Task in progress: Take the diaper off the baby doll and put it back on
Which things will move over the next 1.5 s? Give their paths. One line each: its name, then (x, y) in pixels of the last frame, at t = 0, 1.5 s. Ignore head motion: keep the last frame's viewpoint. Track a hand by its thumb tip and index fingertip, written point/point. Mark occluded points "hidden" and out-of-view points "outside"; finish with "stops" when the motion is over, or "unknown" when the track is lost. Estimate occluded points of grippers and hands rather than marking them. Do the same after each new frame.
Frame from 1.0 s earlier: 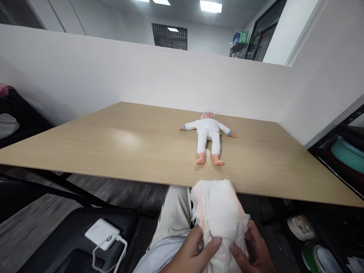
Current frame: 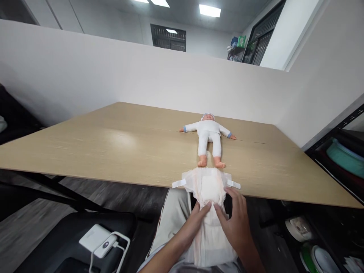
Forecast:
white disposable diaper: (211, 212) (208, 190)
left hand: (211, 202)/(211, 194) (214, 152)/(222, 154)
right hand: (218, 204)/(224, 191) (204, 188)/(202, 169)

